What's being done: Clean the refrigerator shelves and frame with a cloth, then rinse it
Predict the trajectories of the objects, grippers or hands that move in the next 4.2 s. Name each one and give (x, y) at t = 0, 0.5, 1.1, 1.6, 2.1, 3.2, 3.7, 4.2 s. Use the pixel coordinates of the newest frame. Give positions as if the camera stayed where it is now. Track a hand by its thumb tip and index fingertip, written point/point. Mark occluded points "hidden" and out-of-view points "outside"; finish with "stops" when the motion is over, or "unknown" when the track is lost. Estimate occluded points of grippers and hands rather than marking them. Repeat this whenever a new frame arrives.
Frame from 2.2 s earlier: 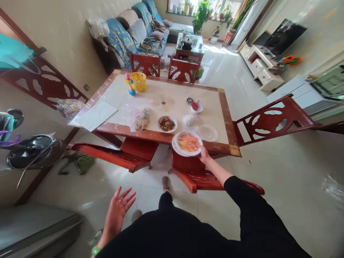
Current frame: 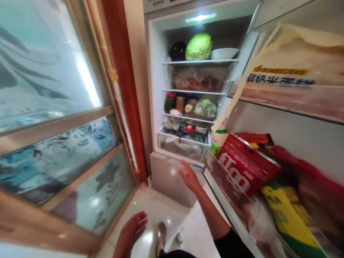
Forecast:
small clear bag of pale food: (181, 82) (181, 82) (181, 82) (179, 79) (182, 81) (165, 102) stops
clear plastic bag of dark meat: (209, 83) (209, 83) (209, 83) (209, 83) (209, 83) (209, 83) (195, 76) (188, 74)
left hand: (140, 216)/(142, 214) (142, 151)/(142, 154) (163, 109)/(166, 108) (177, 94)/(179, 91) (174, 94)/(176, 90) (165, 101)/(165, 102) (165, 100)/(166, 97) (165, 99)/(165, 93)
right hand: (179, 171)/(178, 163) (179, 133)/(181, 132) (179, 103)/(182, 99) (180, 85)/(183, 82) (185, 82)/(186, 81) (176, 86)/(178, 81) (192, 70)/(192, 71) (184, 65)/(184, 67)

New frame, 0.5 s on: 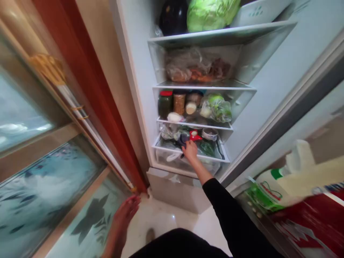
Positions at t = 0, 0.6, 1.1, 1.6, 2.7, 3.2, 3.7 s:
small clear bag of pale food: (179, 71) (179, 71) (174, 68) (181, 70) (160, 108) (159, 108) (160, 106)
clear plastic bag of dark meat: (216, 69) (216, 69) (216, 69) (216, 69) (216, 69) (196, 61) (188, 58)
left hand: (133, 199)/(134, 197) (158, 120)/(162, 118) (179, 96)/(183, 91) (174, 94)/(175, 87) (159, 106)/(159, 108) (159, 106)/(160, 99) (159, 104)/(157, 92)
right hand: (183, 147)/(185, 143) (184, 111)/(189, 103) (177, 77)/(181, 71) (186, 71)/(187, 70) (175, 79)/(176, 72) (194, 51)/(194, 52) (186, 41)/(186, 45)

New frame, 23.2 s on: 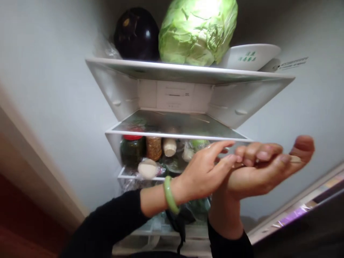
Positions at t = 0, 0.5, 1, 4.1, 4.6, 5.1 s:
flat wooden stick: (271, 161) (157, 154) (171, 151) (182, 146) (171, 145) (148, 143)
left hand: (238, 156)/(245, 146) (165, 164)/(166, 167) (175, 154)/(178, 156) (184, 147)/(189, 151) (175, 145)/(178, 147) (153, 145)/(157, 144)
right hand: (281, 151)/(296, 138) (164, 148)/(155, 145) (195, 109)/(199, 112) unknown

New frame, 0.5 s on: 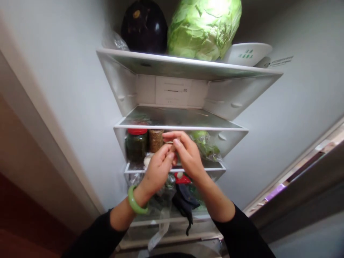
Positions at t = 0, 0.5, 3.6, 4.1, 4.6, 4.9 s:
flat wooden stick: (170, 143) (180, 141) (191, 135) (180, 135) (159, 135) (140, 131)
bunch of flat wooden sticks: hidden hidden hidden hidden (175, 108) (142, 107)
left hand: (178, 152)/(179, 155) (186, 143)/(187, 145) (194, 136)/(198, 140) (185, 135)/(186, 137) (165, 135)/(167, 136) (144, 125)/(151, 125)
right hand: (178, 137)/(169, 135) (194, 104)/(199, 106) unknown

